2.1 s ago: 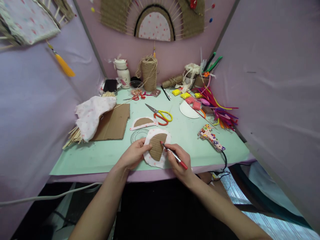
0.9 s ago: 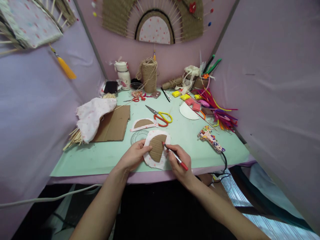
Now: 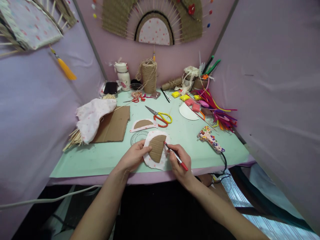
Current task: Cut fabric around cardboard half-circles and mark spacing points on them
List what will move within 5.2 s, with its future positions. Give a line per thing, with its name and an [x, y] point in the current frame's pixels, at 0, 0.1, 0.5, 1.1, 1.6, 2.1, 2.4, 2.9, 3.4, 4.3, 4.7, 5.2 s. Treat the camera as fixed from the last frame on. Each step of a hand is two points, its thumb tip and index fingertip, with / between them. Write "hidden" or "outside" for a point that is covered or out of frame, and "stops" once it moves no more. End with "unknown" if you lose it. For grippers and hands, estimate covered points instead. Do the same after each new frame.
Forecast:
cardboard half-circle on wide-edged white fabric: [158, 149] [158, 149] [157, 148] [157, 148] [157, 148] [157, 148] [157, 148] [165, 145] stops
red pen: [176, 156] [176, 156] [176, 156] [176, 156] [176, 156] [176, 156] [179, 157] [195, 132] [190, 136] [178, 128] [182, 128] [183, 152]
clear plastic protractor: [138, 137] [138, 137] [138, 137] [138, 137] [138, 137] [138, 137] [138, 137] [138, 137] [138, 137] [142, 135] [143, 139] [172, 148]
left hand: [156, 147]/[158, 141] [156, 147]/[158, 141] [155, 147]/[158, 141] [155, 146]/[158, 141] [156, 147]/[158, 141] [155, 147]/[158, 141] [155, 146]/[157, 141] [162, 138]/[166, 129] [167, 161]/[172, 155] [147, 142]/[143, 135] [145, 142]/[140, 131] [170, 153]/[168, 145]
right hand: [171, 151]/[167, 147] [171, 151]/[166, 147] [172, 151]/[167, 147] [171, 151]/[167, 147] [171, 151]/[167, 147] [171, 151]/[167, 147] [174, 150]/[170, 147] [188, 130]/[188, 126] [182, 133]/[179, 131] [172, 128]/[167, 127] [176, 127]/[172, 127] [173, 155]/[171, 145]

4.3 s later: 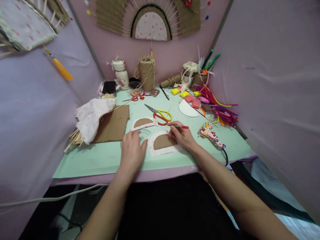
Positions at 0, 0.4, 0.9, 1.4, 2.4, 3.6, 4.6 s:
red pen: [178, 126] [183, 126] [183, 149] [182, 150] [183, 164] [176, 167] [181, 168]
clear plastic protractor: [142, 134] [143, 138] [172, 146] [168, 146] [169, 156] [174, 149] [178, 157]
left hand: [147, 141]/[143, 134] [146, 140]/[140, 130] [170, 151]/[169, 143] [162, 158]/[163, 150] [168, 167]/[166, 154] [161, 150]/[167, 143] [165, 144]/[170, 142]
right hand: [172, 126]/[167, 125] [176, 125]/[172, 125] [174, 153]/[172, 143] [174, 152]/[171, 143] [174, 167]/[173, 155] [173, 163]/[168, 161] [171, 171]/[173, 161]

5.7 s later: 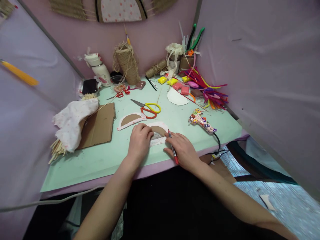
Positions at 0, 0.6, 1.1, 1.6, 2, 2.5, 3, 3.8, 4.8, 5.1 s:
clear plastic protractor: [157, 136] [154, 136] [155, 135] [152, 136] stops
left hand: [151, 131]/[153, 132] [155, 143]/[160, 136] stops
right hand: [165, 147]/[164, 143] [167, 144]/[163, 138] stops

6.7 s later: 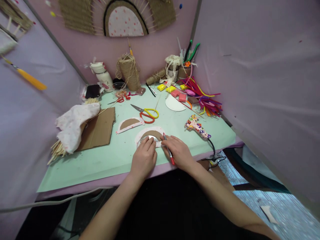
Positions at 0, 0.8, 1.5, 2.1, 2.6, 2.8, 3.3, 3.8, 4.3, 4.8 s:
red pen: [169, 149] [169, 149] [164, 126] [164, 127] [164, 129] [167, 130] [173, 137] [169, 134] [163, 131] [171, 137]
right hand: [165, 147]/[159, 145] [165, 147]/[159, 145] [157, 124]/[155, 129] [156, 125]/[154, 132] [157, 127]/[155, 134] [159, 128]/[157, 134] [166, 134]/[165, 142] [162, 130]/[160, 136] [157, 128]/[157, 136] [164, 133]/[163, 140]

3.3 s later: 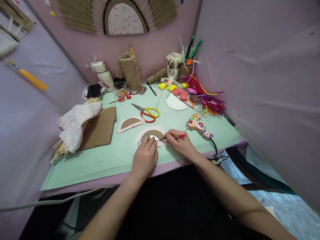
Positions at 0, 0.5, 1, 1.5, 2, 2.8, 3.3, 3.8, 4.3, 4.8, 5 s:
red pen: [174, 137] [170, 133] [164, 130] [172, 136] [177, 137] [171, 143] [170, 143] stops
left hand: [154, 148]/[159, 141] [154, 148]/[158, 141] [154, 148]/[158, 140] [154, 148]/[158, 141] [154, 149]/[159, 142] [163, 152]/[168, 148] [168, 161]/[164, 146] [170, 154]/[165, 139] stops
right hand: [167, 134]/[165, 142] [163, 129]/[161, 136] [157, 127]/[158, 135] [165, 132]/[164, 140] [169, 133]/[165, 135] [167, 145]/[161, 138] [166, 147]/[160, 138] [166, 143]/[160, 134] [166, 142]/[161, 133] [165, 144]/[161, 135] [165, 144]/[162, 135]

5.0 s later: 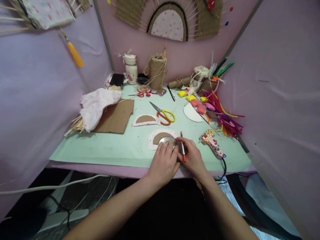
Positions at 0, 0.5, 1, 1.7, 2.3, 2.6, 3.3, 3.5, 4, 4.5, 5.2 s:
red pen: [183, 147] [183, 147] [183, 148] [183, 148] [183, 148] [183, 148] [183, 147] [183, 147] [185, 144] [178, 137] [177, 138]
right hand: [177, 150]/[176, 139] [177, 150]/[176, 140] [177, 150]/[177, 140] [177, 151]/[177, 140] [177, 151]/[177, 140] [177, 151]/[177, 140] [177, 150]/[176, 139] [177, 150]/[176, 139] [180, 147]/[177, 136] [174, 138]/[168, 133] [174, 139]/[169, 134]

